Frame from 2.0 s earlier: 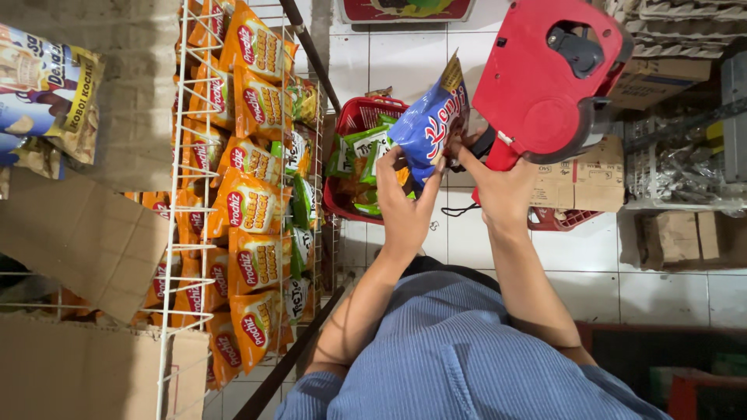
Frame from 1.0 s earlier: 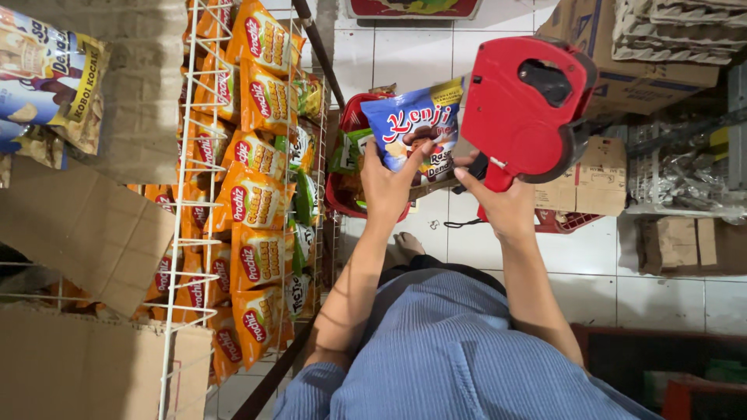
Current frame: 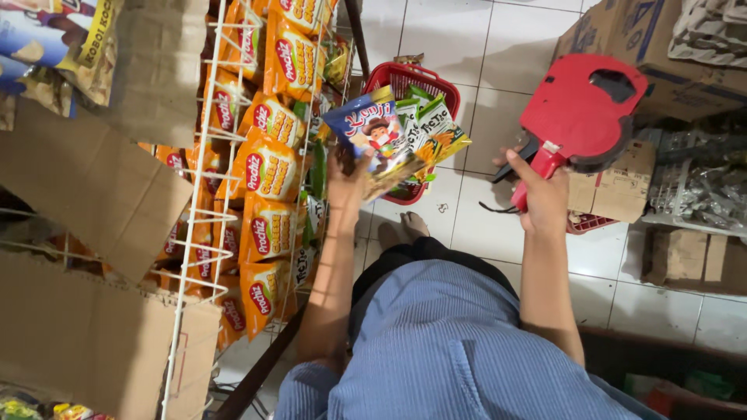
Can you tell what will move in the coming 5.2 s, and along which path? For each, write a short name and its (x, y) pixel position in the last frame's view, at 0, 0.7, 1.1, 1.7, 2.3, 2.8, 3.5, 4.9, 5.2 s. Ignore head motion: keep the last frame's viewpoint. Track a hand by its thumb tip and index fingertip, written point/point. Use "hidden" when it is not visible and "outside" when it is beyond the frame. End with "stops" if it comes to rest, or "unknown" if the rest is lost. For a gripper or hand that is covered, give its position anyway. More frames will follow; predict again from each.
red price label gun: (578, 114) (576, 121) (535, 75) outside outside outside outside outside outside
blue Kenji snack packet: (373, 140) (388, 74) stops
blue Kenji snack packet: (58, 33) (58, 33) (58, 33) (58, 33) (58, 33) outside (47, 51) (51, 39) (49, 42)
blue Kenji snack packet: (72, 75) (72, 75) (72, 75) (72, 75) (72, 75) outside outside outside outside
blue Kenji snack packet: (33, 86) (33, 86) (33, 86) (33, 86) (33, 86) (33, 86) outside outside outside
left hand: (369, 151)/(351, 140) (408, 144)/(391, 129) (408, 135)/(391, 103) outside (116, 45)/outside (166, 51)/outside (59, 62)/outside (71, 51)/(29, 18) (74, 44)/(33, 17)
right hand: (510, 157)/(521, 150) (510, 165)/(517, 157) (470, 149)/(472, 134) outside outside outside outside outside outside

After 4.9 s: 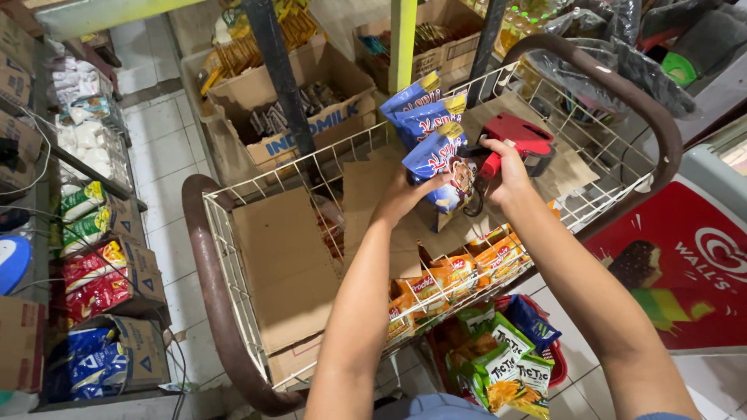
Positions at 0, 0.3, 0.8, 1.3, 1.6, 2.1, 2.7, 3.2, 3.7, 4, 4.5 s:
red price label gun: (516, 140) (518, 143) (515, 146) (517, 131) (550, 111) (624, 172) (677, 356) outside outside outside outside
blue Kenji snack packet: (441, 169) (439, 169) (438, 168) (438, 155) (453, 161) (502, 218) (565, 334) (573, 382) (581, 393) (585, 405) (569, 345)
blue Kenji snack packet: (427, 126) (423, 127) (425, 130) (432, 111) (457, 103) (486, 160) (499, 216) stops
blue Kenji snack packet: (411, 100) (406, 104) (407, 108) (413, 88) (438, 92) (465, 139) (498, 197) stops
left hand: (446, 180)/(432, 153) (447, 179)/(438, 157) (445, 172)/(438, 152) (442, 154)/(429, 144) (448, 150)/(429, 141) (507, 198)/(476, 179) (549, 316)/(544, 299) (552, 394)/(549, 354) (559, 407)/(556, 373) (555, 414)/(561, 379) (546, 358)/(540, 339)
right hand: (484, 140)/(479, 143) (485, 141)/(476, 144) (483, 141)/(480, 142) (487, 125)/(488, 127) (515, 130)/(507, 130) (566, 194)/(553, 177) (588, 372)/(599, 375) (603, 416)/(620, 411) outside outside outside

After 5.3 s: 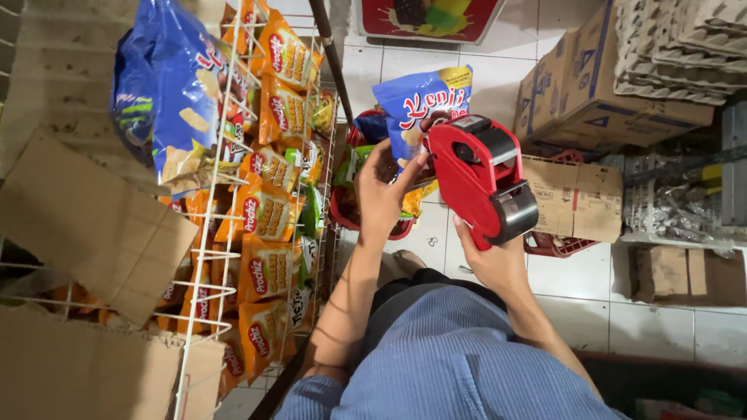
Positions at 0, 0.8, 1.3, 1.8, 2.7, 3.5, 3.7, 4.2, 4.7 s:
red price label gun: (479, 177) (473, 192) (526, 169) (488, 118) (441, 44) (528, 83) (503, 82) (491, 130) (414, 179)
blue Kenji snack packet: (426, 123) (404, 103) (371, 125) (396, 157) stops
blue Kenji snack packet: (193, 99) (193, 99) (193, 99) (193, 99) (254, 35) (426, 145) (408, 150) (323, 145) (344, 133)
left hand: (421, 159)/(409, 138) (396, 145)/(383, 130) (364, 144)/(337, 128) (365, 183)/(346, 148) (219, 164)/(152, 145) (394, 177)/(387, 157) (375, 184)/(370, 165) (311, 181)/(303, 169) (343, 173)/(324, 159)
right hand: (456, 220)/(465, 205) (459, 240)/(470, 222) (489, 220)/(496, 215) (463, 181)/(466, 170) (399, 140)/(403, 121) (454, 169)/(474, 135) (446, 164)/(462, 133) (454, 189)/(465, 172) (409, 228)/(415, 211)

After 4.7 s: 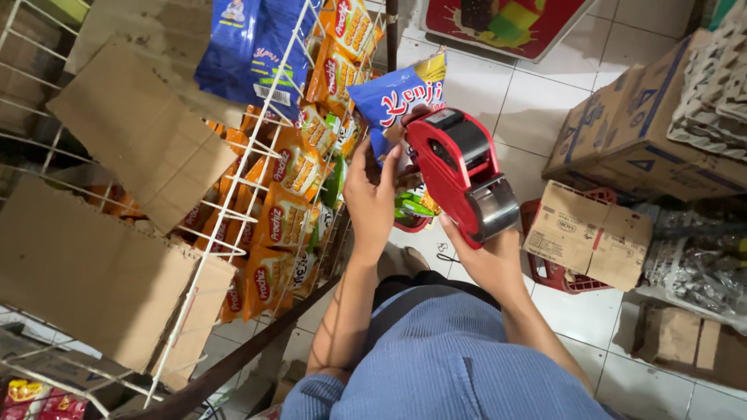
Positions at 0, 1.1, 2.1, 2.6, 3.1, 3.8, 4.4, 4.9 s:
red price label gun: (460, 175) (466, 176) (578, 125) (574, 139) (608, 146) outside outside outside
blue Kenji snack packet: (403, 117) (397, 107) (480, 171) (447, 167) (422, 135) (383, 127) (383, 127) hidden
blue Kenji snack packet: (257, 52) (257, 52) (257, 52) (257, 52) (257, 52) (257, 52) (280, 8) (402, 68)
left hand: (395, 152)/(379, 136) (390, 152)/(374, 133) (460, 197)/(451, 180) (428, 184)/(420, 168) (405, 164)/(384, 148) (309, 112)/(274, 67) (284, 61)/outside (349, 104)/(360, 62)
right hand: (443, 221)/(452, 206) (449, 222)/(458, 203) (491, 183)/(519, 169) (512, 188)/(528, 180) (542, 183)/(549, 180) (439, 80)/(445, 56) (377, 36)/(378, 13) (463, 87)/(472, 54)

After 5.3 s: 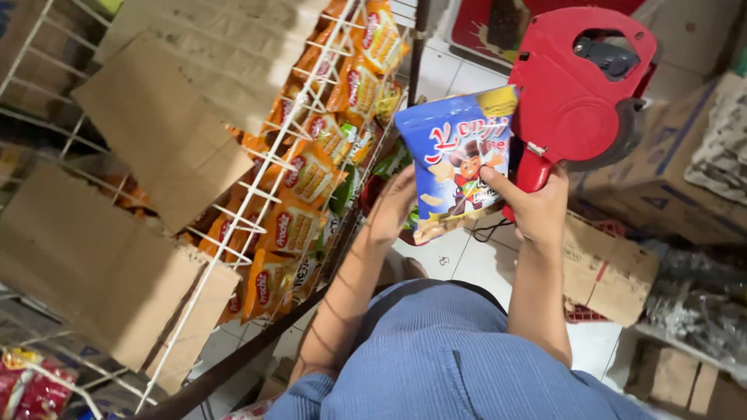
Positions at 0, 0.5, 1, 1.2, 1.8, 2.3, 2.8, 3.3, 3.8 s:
red price label gun: (578, 89) (576, 116) (581, 125) (590, 132) (498, 194) (501, 201) (516, 209) (628, 180) (649, 220)
blue Kenji snack packet: (459, 161) (454, 160) (457, 154) (445, 152) (447, 139) (451, 133) (432, 124) (479, 157) (511, 175)
left hand: (425, 175)/(439, 162) (444, 184)/(433, 152) (433, 182)/(421, 159) (424, 181)/(415, 167) (439, 171)/(433, 154) (442, 171)/(434, 153) (422, 159)/(415, 142) (461, 190)/(454, 167) (514, 206)/(496, 177)
right hand: (486, 172)/(510, 141) (496, 190)/(517, 163) (496, 184)/(516, 167) (519, 179)/(529, 177) (471, 237)/(480, 225) (472, 242)/(479, 230) (486, 255)/(487, 246) (525, 218)/(552, 204) (546, 232)/(584, 225)

